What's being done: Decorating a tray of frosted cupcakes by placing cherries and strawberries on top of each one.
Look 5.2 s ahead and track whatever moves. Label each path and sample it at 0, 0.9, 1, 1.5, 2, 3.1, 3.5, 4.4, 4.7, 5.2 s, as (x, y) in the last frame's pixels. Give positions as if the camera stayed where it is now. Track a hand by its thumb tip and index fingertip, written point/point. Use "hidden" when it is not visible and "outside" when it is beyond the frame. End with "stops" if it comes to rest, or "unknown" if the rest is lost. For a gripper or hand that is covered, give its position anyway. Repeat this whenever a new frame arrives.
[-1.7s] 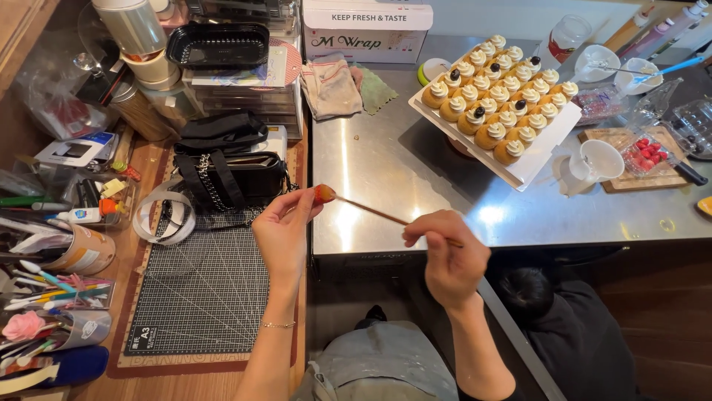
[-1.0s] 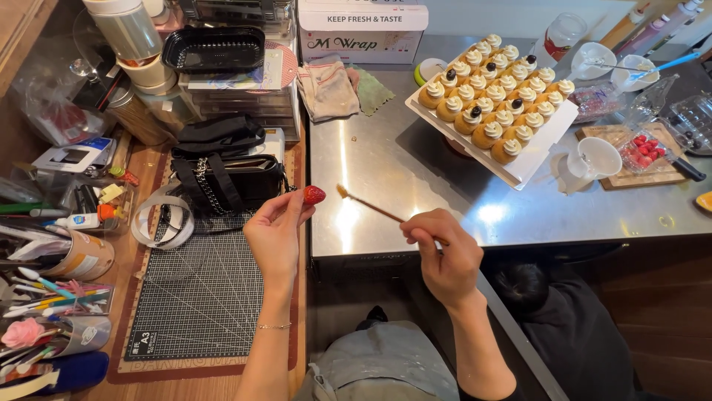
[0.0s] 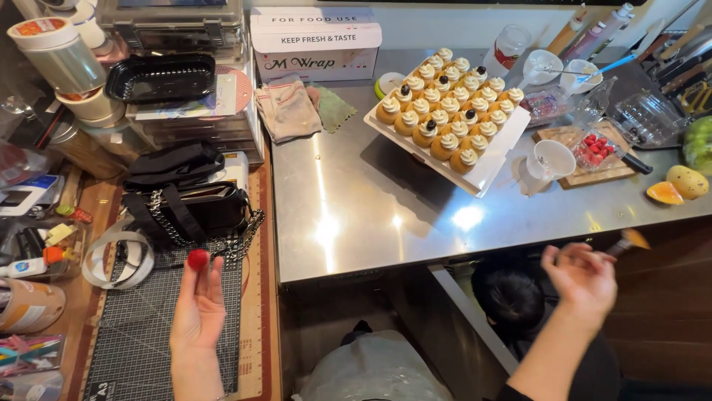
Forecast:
wooden-handled glaze brush: (619, 246) (489, 188) (481, 188) (452, 169) (441, 162) (446, 167) (456, 172) (491, 184) (477, 170) (409, 194)
glazed red strawberry: (198, 260) (293, 186) (306, 163) (384, 35) (412, 51) (403, 58) (406, 52) stops
white tray of frosted cupcakes: (447, 117) (447, 117) (456, 114) (454, 116) (455, 104) (452, 108) (457, 112) stops
left hand: (192, 264)/(202, 257) (286, 190)/(287, 189) (296, 166)/(297, 167) (378, 33)/(376, 35) (413, 45)/(409, 50) (400, 52)/(396, 57) (394, 21)/(392, 31) (358, 96)/(377, 96) (350, 141)/(348, 135) (322, 270)/(289, 260)
right hand: (608, 256)/(611, 263) (511, 180)/(505, 187) (507, 178)/(499, 184) (486, 167)/(474, 169) (473, 159)/(463, 162) (481, 166)/(470, 168) (489, 174)/(478, 176) (527, 192)/(514, 193) (518, 169)/(504, 174) (449, 190)/(438, 197)

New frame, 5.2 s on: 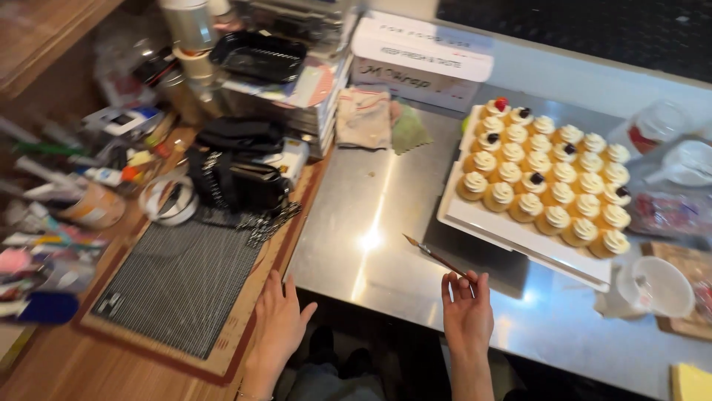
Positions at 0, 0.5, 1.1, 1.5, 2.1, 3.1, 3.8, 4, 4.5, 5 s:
wooden-handled glaze brush: (439, 260) (413, 229) (401, 198) (418, 202) (408, 250) (391, 264) (442, 268) (506, 298) outside (674, 301)
white tray of frosted cupcakes: (537, 187) (537, 187) (537, 187) (537, 187) (537, 187) (537, 187) (537, 187) (537, 187) (537, 187) (510, 184)
left hand: (317, 297)/(292, 272) (295, 269)/(241, 237) (273, 241)/(253, 225) (217, 212)/(233, 231) (222, 225)/(233, 215) (267, 276)/(300, 270) (276, 281)/(296, 274) (314, 276)/(333, 268) (425, 266)/(438, 266) (475, 254)/(472, 252)
right hand: (487, 276)/(472, 278) (463, 248)/(446, 250) (454, 221)/(436, 219) (466, 231)/(450, 228) (448, 280)/(433, 277) (444, 298)/(424, 293) (496, 310)/(475, 302) (571, 362)/(543, 345) outside (706, 304)/(692, 307)

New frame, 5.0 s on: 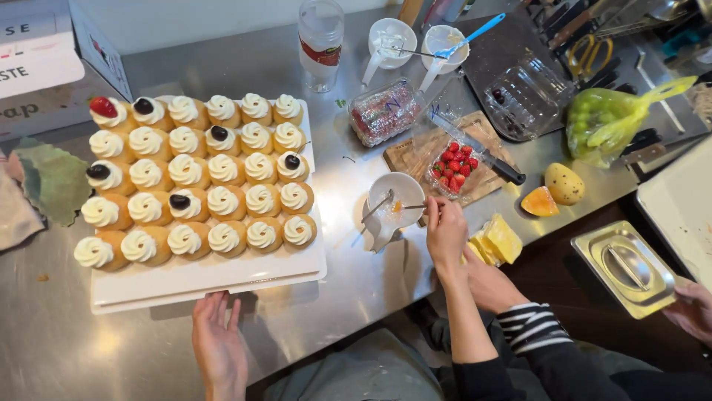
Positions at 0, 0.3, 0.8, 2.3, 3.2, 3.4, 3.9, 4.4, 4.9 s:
wooden-handled glaze brush: (414, 207) (416, 205) hidden (447, 76) (582, 114) (607, 128) (587, 119) (593, 124) (544, 111)
red strawberry: hidden hidden hidden (435, 149) (454, 170) hidden hidden hidden hidden
left hand: (209, 303)/(210, 297) (227, 301)/(234, 296) (328, 294)/(339, 294) (436, 162)/(423, 133) (457, 181)/(459, 163) (439, 165)/(440, 164) (458, 167)/(455, 155) (465, 169)/(464, 149) (485, 148)/(483, 142)
right hand: (432, 199)/(428, 203) (430, 194)/(425, 201) (594, 202)/(567, 194) (521, 112)/(497, 107) (634, 160)/(610, 148) (659, 167)/(637, 158) (641, 149)/(618, 143) (648, 156)/(625, 150) (607, 140)/(585, 135)

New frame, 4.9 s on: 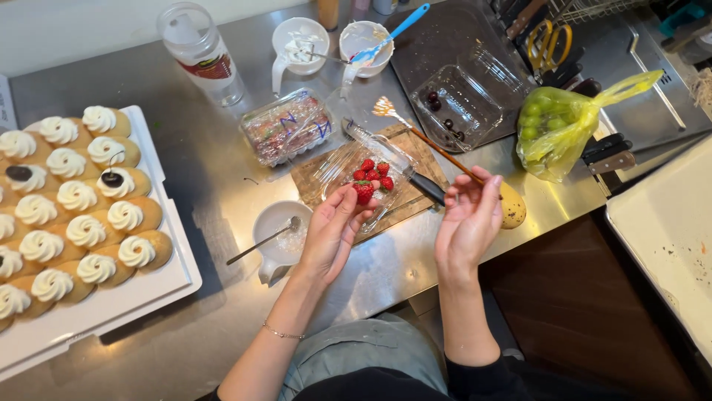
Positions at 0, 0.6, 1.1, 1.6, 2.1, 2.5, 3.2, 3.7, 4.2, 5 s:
wooden-handled glaze brush: (428, 141) (455, 145) (484, 155) (483, 152) (487, 152) (453, 141) (382, 141) (393, 150) (454, 146) (471, 153)
red strawberry: hidden hidden hidden hidden hidden (388, 181) (396, 218) (409, 221) (360, 191) hidden
left hand: (352, 190)/(363, 179) (363, 184)/(367, 177) (351, 181)/(355, 167) (366, 175)/(367, 167) (372, 171)/(371, 169) (380, 187)/(382, 166) (392, 230)/(382, 214) (404, 231)/(395, 211) (365, 204)/(364, 193) (357, 170)/(358, 162)
right hand: (501, 180)/(478, 172) (516, 189)/(495, 177) (535, 196)/(517, 185) (535, 193)/(516, 184) (539, 197)/(522, 188) (513, 185)/(493, 175) (459, 175)/(434, 166) (466, 180)/(444, 171) (507, 183)/(489, 175) (525, 192)/(507, 186)

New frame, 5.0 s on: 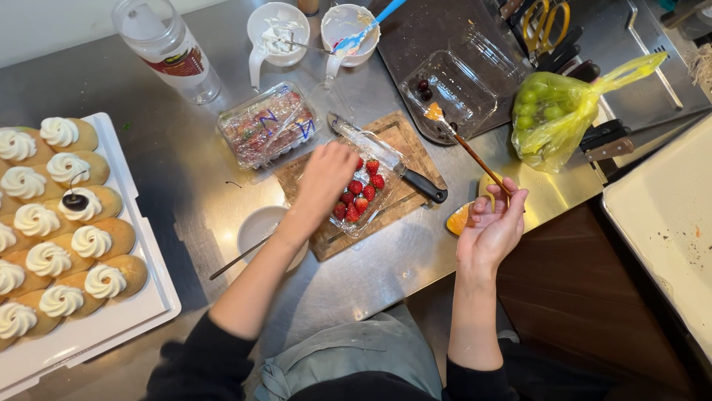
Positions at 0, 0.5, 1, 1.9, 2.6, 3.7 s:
wooden-handled glaze brush: (469, 150) (476, 152) (459, 143) (481, 150) (383, 146) (423, 110)
clear plastic strawberry box: (356, 192) (356, 192) (356, 192) (356, 192) (359, 147) (427, 107)
left hand: (349, 169)/(350, 161) (332, 168)/(320, 141) (316, 179)/(334, 160) (332, 186)/(317, 182) (295, 118)/(305, 127) (398, 83)/(378, 60)
right hand: (527, 191)/(507, 184) (533, 194)/(514, 186) (522, 184)/(501, 177) (528, 192)/(512, 184) (434, 143)/(417, 146) (467, 124)/(452, 127)

